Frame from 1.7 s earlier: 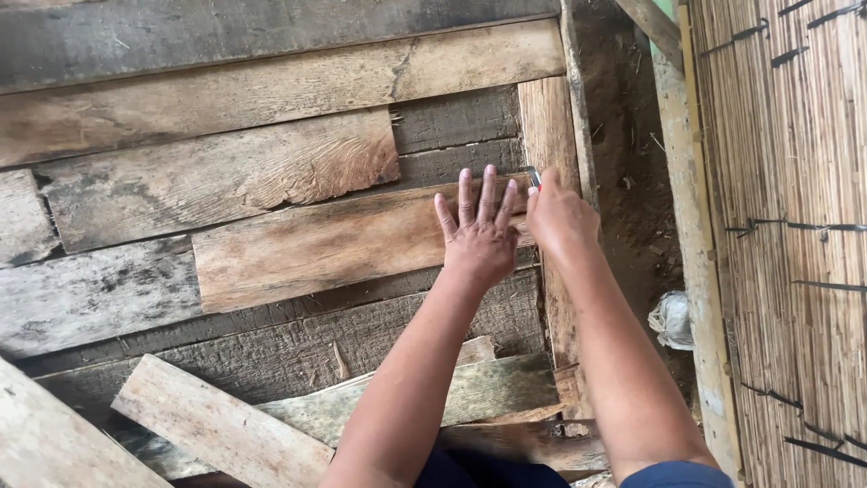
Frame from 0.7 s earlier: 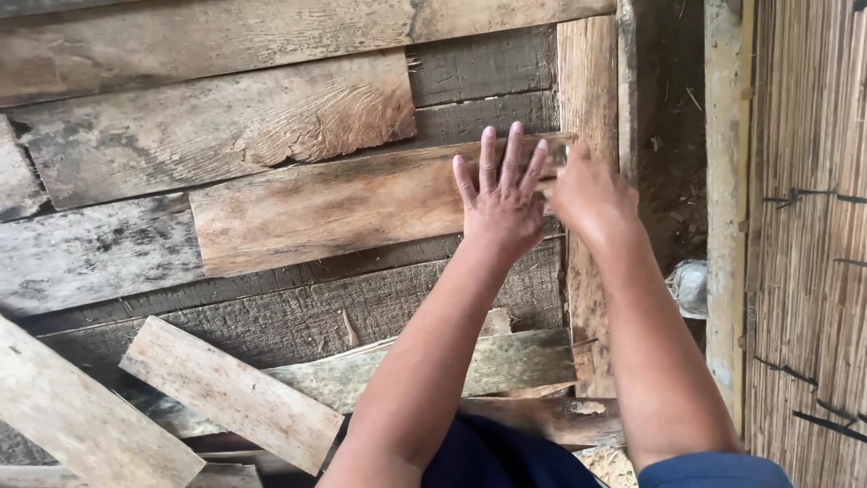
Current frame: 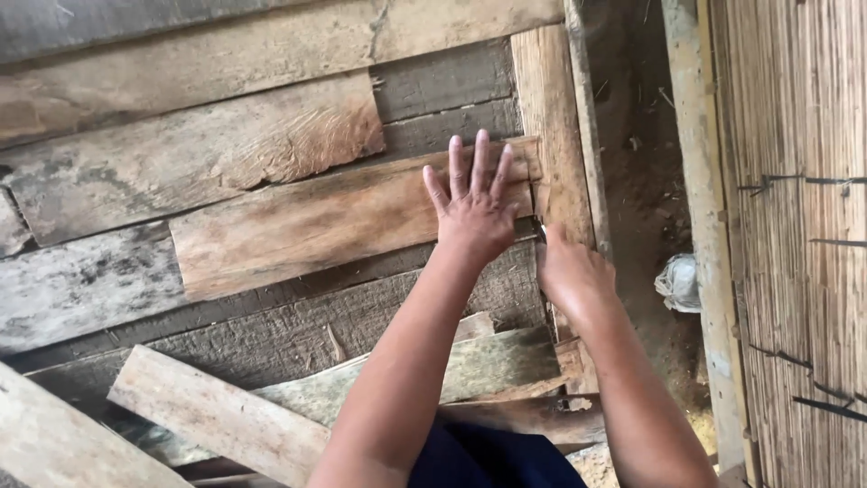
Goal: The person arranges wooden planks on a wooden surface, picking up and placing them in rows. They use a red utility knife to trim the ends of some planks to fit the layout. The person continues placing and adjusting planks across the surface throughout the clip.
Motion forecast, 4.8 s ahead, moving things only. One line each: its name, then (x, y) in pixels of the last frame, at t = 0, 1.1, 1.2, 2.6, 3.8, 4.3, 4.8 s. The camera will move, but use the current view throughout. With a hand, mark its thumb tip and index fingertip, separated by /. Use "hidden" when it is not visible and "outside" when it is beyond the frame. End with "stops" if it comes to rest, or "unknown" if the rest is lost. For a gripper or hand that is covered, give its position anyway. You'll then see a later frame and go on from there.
red utility knife: (545, 235) (529, 147) (528, 147) (527, 150) (514, 308) stops
left hand: (516, 207)/(508, 150) (511, 202)/(507, 149) (512, 201)/(508, 148) (513, 203)/(509, 150) (505, 204)/(499, 149) (504, 207)/(496, 149) (499, 214)/(501, 149)
right hand: (541, 256)/(549, 254) (529, 166)/(536, 161) (528, 169)/(534, 165) (528, 160)/(537, 159) (523, 152)/(527, 150) (535, 201)/(548, 187) (540, 291)/(531, 278)

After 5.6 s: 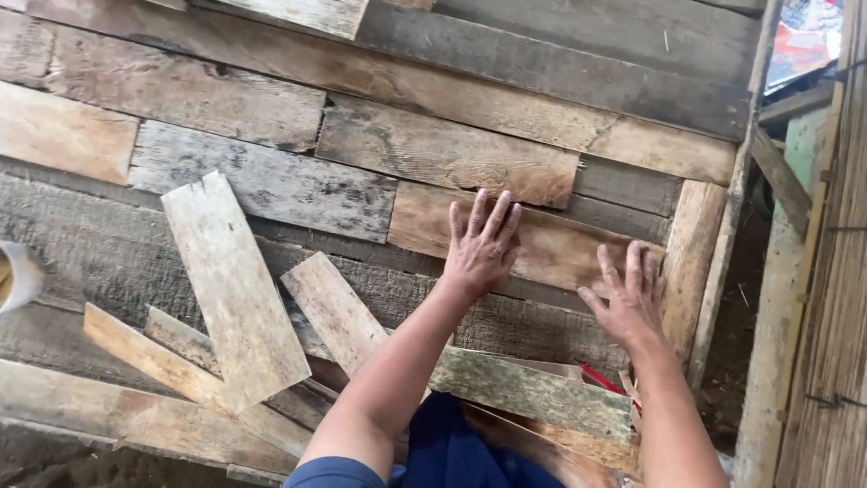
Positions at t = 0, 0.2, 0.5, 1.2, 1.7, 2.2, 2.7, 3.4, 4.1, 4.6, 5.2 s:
wide pale plank with a notched end: (234, 291) (234, 291) (234, 291) (222, 296) (348, 273) (627, 265) (703, 215) (679, 206) stops
left hand: (518, 254)/(520, 207) (518, 252)/(520, 206) (442, 282)/(428, 238) (258, 413)/(232, 362) (264, 409)/(256, 352) (434, 286)/(428, 242) (551, 205)/(566, 176) (577, 202)/(580, 184) (577, 205)/(584, 190) (480, 361)/(488, 349) (472, 444)/(481, 428)
right hand: (578, 294)/(600, 249) (580, 293)/(602, 249) (573, 302)/(583, 277) (316, 393)/(312, 367) (318, 336)/(343, 303) (634, 300)/(638, 293) (697, 239)/(709, 246) (681, 232)/(689, 239) (627, 293)/(626, 287) (504, 447)/(509, 433) (605, 377)/(606, 368)

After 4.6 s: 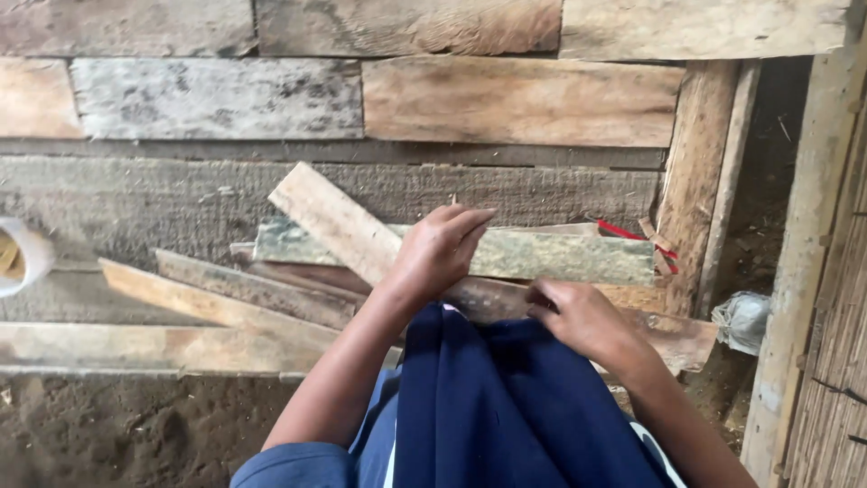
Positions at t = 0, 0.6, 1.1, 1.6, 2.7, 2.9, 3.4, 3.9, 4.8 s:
red utility knife: (634, 239) (613, 224) (606, 229) (609, 229) (712, 106) (711, 108) (736, 64) outside outside
left hand: (485, 230)/(492, 217) (494, 314)/(501, 298) (513, 269)/(512, 239) (514, 256)/(510, 236) (521, 101)/(515, 46) (522, 101)/(516, 44) (677, 40)/outside (678, 40)/outside (682, 42)/outside
right hand: (525, 310)/(529, 297) (627, 229)/(628, 221) (615, 238)/(610, 232) (612, 247)/(614, 241) (730, 60)/(734, 68) (729, 60)/(740, 71) (756, 12)/(745, 17) outside/(721, 2) outside/(715, 2)

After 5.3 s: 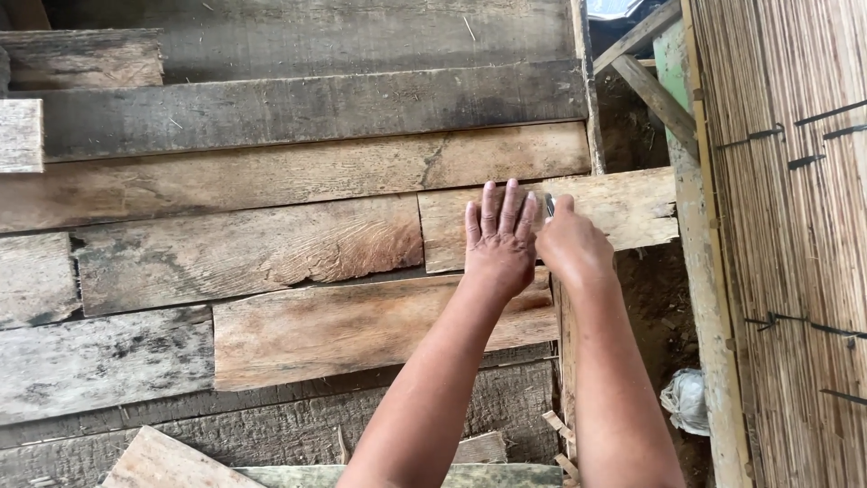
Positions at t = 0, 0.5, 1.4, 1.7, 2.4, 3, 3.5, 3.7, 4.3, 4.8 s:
red utility knife: (550, 209) (556, 260) (554, 201) (548, 196) (551, 229) (558, 272) (550, 196) (548, 202) (550, 235) (551, 255)
right hand: (549, 225)/(555, 222) (560, 279)/(560, 273) (555, 215)/(559, 210) (539, 204)/(555, 208) (557, 250)/(557, 244) (566, 290)/(560, 289) (546, 212)/(557, 211) (551, 217)/(555, 212) (555, 253)/(556, 249) (561, 282)/(556, 273)

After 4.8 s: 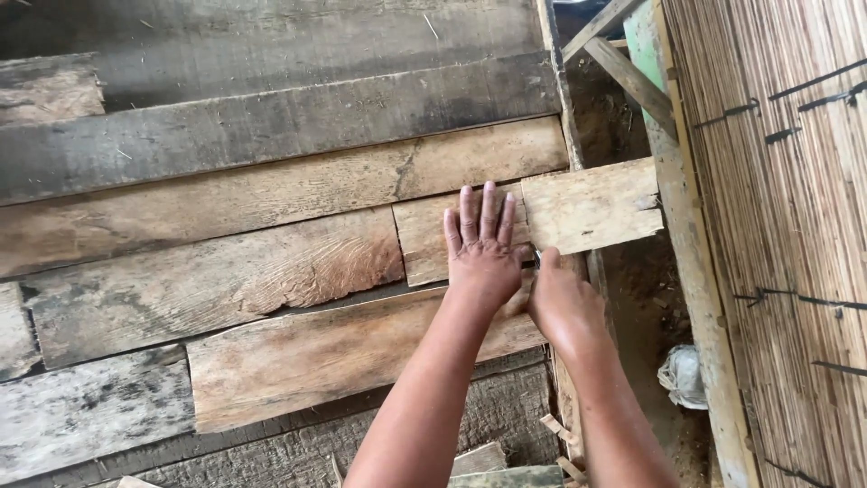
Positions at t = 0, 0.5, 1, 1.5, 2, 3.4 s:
red utility knife: (536, 258) (541, 266) (541, 275) (636, 272) (619, 288) outside
short pale plank offcut: hidden hidden hidden (590, 208) (585, 218) (438, 472)
left hand: (529, 248)/(509, 198) (530, 248)/(509, 198) (526, 251)/(507, 200) (529, 252)/(508, 199) (524, 254)/(506, 201) outside
right hand: (549, 285)/(544, 275) (543, 287)/(548, 287) (545, 300)/(546, 292) (638, 230)/(643, 242) (611, 251)/(622, 267) (501, 485)/outside

